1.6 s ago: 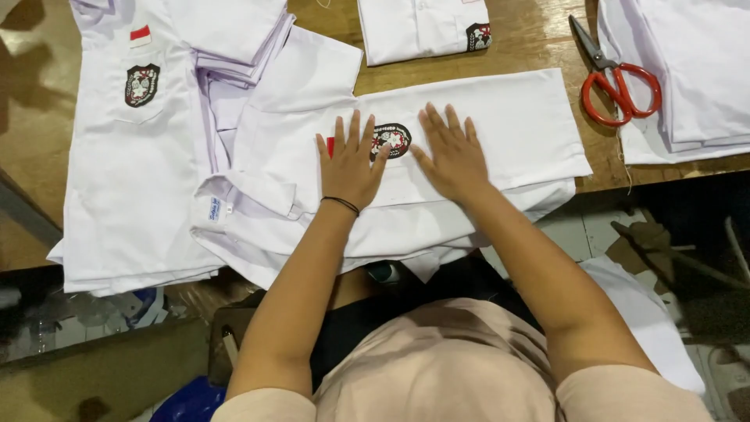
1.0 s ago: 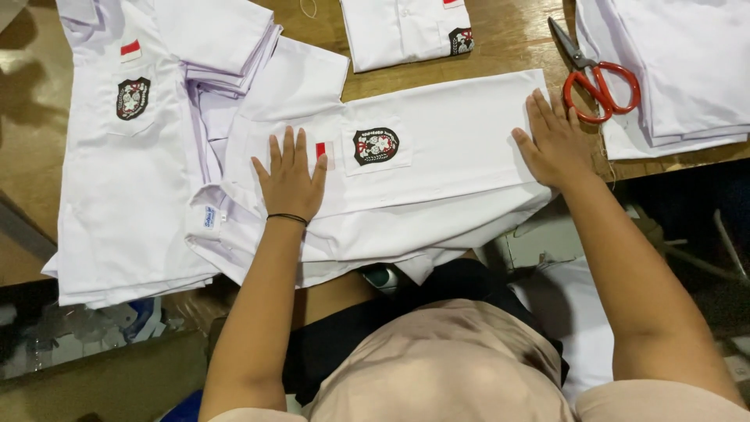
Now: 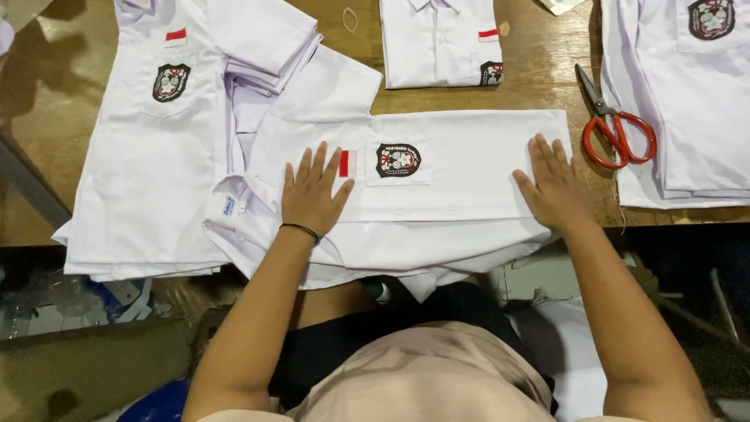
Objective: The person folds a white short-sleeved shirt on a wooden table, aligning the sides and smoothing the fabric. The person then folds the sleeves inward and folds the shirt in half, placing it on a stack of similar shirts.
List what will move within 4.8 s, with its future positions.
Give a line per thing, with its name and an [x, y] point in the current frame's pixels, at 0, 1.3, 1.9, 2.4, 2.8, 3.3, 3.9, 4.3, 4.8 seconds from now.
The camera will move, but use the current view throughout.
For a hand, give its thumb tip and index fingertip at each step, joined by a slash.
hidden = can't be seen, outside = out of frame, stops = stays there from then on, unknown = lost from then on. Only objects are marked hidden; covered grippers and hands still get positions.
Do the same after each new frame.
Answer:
left hand: [352, 180]/[338, 152] [342, 168]/[311, 143] stops
right hand: [514, 170]/[531, 145] [322, 115]/[311, 95] [331, 97]/[325, 70] [311, 124]/[302, 103] [320, 92]/[315, 73] [328, 69]/[332, 40] [307, 125]/[302, 103] [318, 97]/[316, 73] [325, 69]/[328, 45]

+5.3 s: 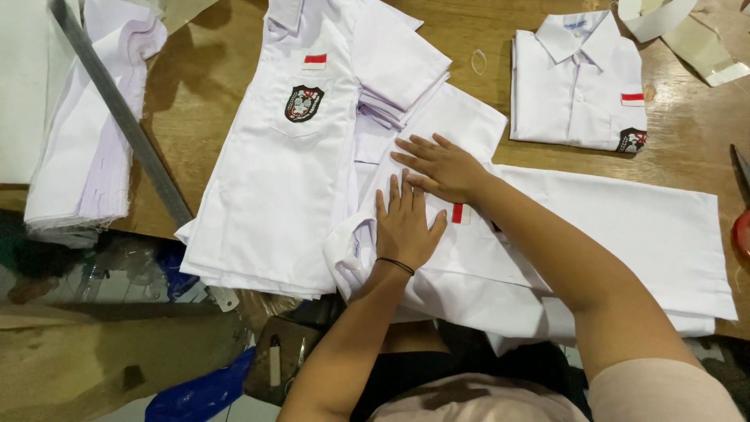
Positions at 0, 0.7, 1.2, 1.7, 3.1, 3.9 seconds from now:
left hand: [444, 214]/[418, 181] [443, 210]/[418, 178] [444, 215]/[419, 181] [434, 217]/[408, 185] [502, 242]/[495, 208] [420, 212]/[403, 183]
right hand: [407, 177]/[393, 156] [426, 134]/[415, 119] [416, 170]/[411, 141] [485, 206]/[486, 179] [517, 242]/[520, 212] [638, 249]/[656, 224]

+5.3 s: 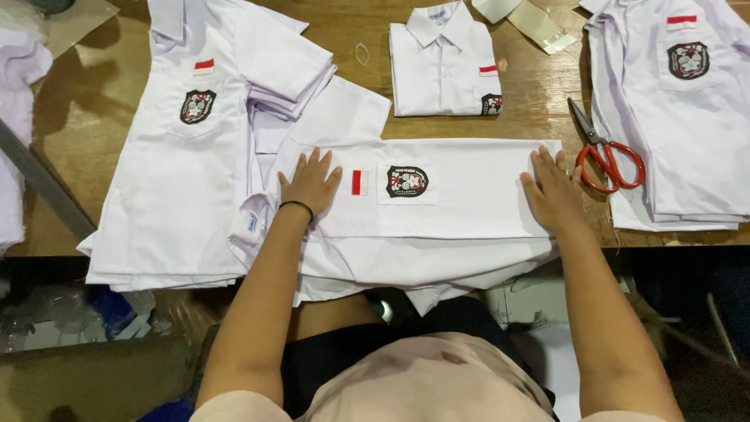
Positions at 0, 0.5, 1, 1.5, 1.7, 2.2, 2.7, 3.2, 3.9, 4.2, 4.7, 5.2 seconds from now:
left hand: [341, 167]/[329, 154] [400, 197]/[409, 174] [381, 197]/[372, 173] [378, 188]/[364, 159] [407, 182]/[409, 154] [395, 171]/[380, 149] [351, 166]/[334, 147] [412, 180]/[404, 157] [344, 174]/[323, 153] [364, 175]/[351, 151] [400, 184]/[386, 159] [353, 174]/[334, 152]
right hand: [523, 173]/[533, 156] [407, 199]/[413, 174] [494, 191]/[503, 169] [462, 194]/[466, 168] [412, 181]/[411, 160] [454, 167]/[459, 147] [505, 165]/[516, 145] [417, 188]/[419, 165] [504, 178]/[515, 157] [480, 182]/[490, 161] [431, 186]/[435, 164] [498, 173]/[509, 154]

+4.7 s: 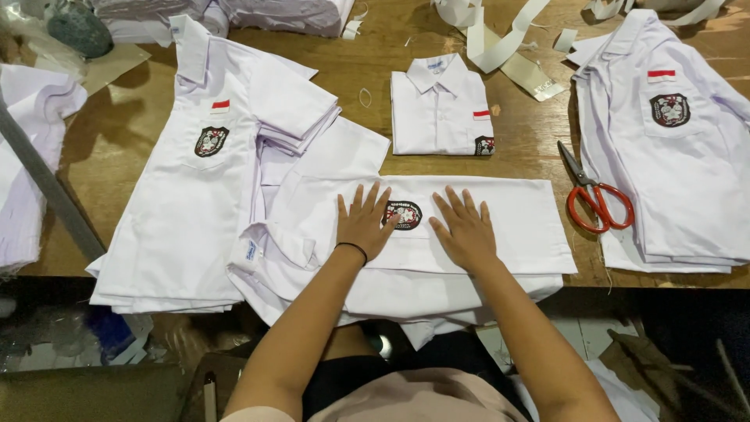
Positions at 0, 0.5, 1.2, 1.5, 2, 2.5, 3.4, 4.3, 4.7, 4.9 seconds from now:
left hand: [400, 214]/[388, 191] [356, 204]/[340, 183] [357, 205]/[341, 184] [357, 205]/[341, 184] [356, 203]/[341, 184] [355, 202]/[340, 183] [354, 204]/[340, 183] [353, 203]/[338, 184] [353, 207]/[339, 186] [387, 206]/[376, 182]
right hand: [430, 218]/[435, 197] [494, 207]/[506, 189] [496, 207]/[507, 190] [498, 208]/[509, 190] [381, 213]/[390, 189] [433, 206]/[442, 185] [402, 204]/[412, 182] [478, 208]/[489, 188] [505, 209]/[519, 189] [465, 212]/[477, 192]

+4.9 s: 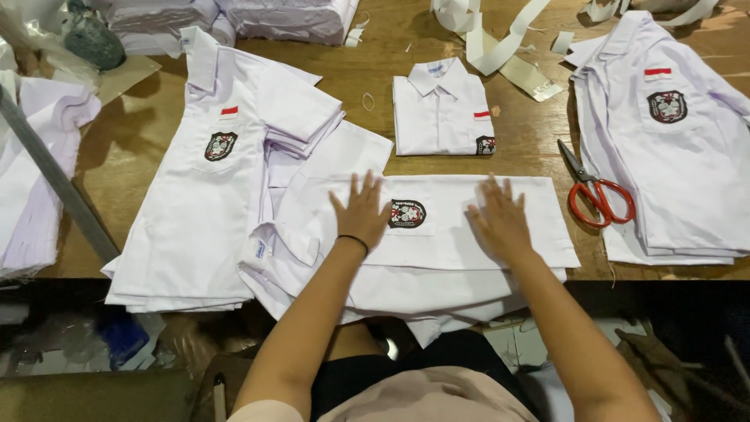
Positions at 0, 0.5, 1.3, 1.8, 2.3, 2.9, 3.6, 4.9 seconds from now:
white short-sleeved shirt with chest badge: [398, 241] [398, 241] [398, 243] [403, 245] [415, 209] [405, 209] [408, 213] [405, 221]
left hand: [392, 202]/[380, 180] [385, 208]/[376, 188] [313, 178]/[293, 160] [313, 156]/[315, 158] [296, 82]/[288, 98] [343, 166]/[324, 120] [351, 213]/[357, 205] [299, 233]/[328, 197]
right hand: [468, 206]/[479, 187] [473, 215]/[479, 195] [530, 195]/[542, 173] [549, 182]/[557, 196] [587, 133]/[588, 134] [506, 190]/[509, 171] [511, 229]/[522, 213] [543, 235]/[541, 227]

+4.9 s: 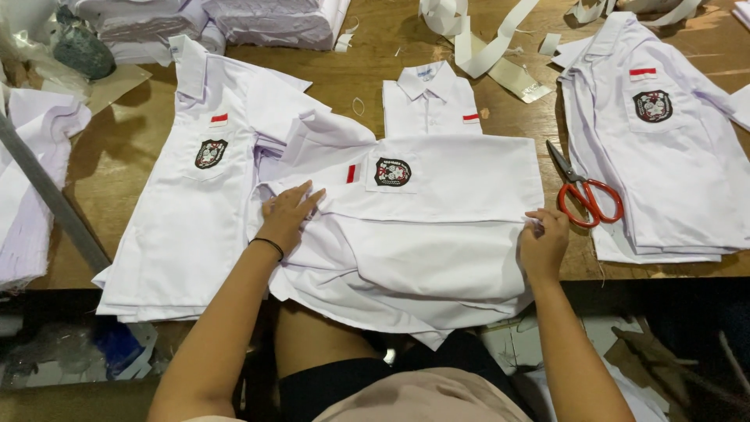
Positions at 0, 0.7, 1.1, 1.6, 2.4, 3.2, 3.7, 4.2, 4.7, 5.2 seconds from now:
left hand: [294, 229]/[321, 194] [289, 206]/[295, 203] [292, 216]/[299, 201] [406, 201]/[403, 180] [403, 200]/[389, 178] [395, 199]/[384, 176] [396, 201]/[384, 176] [389, 203]/[380, 183] [294, 272]/[318, 238] [293, 286]/[295, 282]
right hand: [528, 225]/[526, 218] [533, 224]/[533, 221] [530, 225]/[532, 221] [413, 206]/[416, 190] [492, 189]/[515, 174] [462, 155]/[472, 135] [500, 150]/[514, 135] [470, 227]/[476, 206] [504, 245]/[503, 233] [394, 322]/[389, 306]

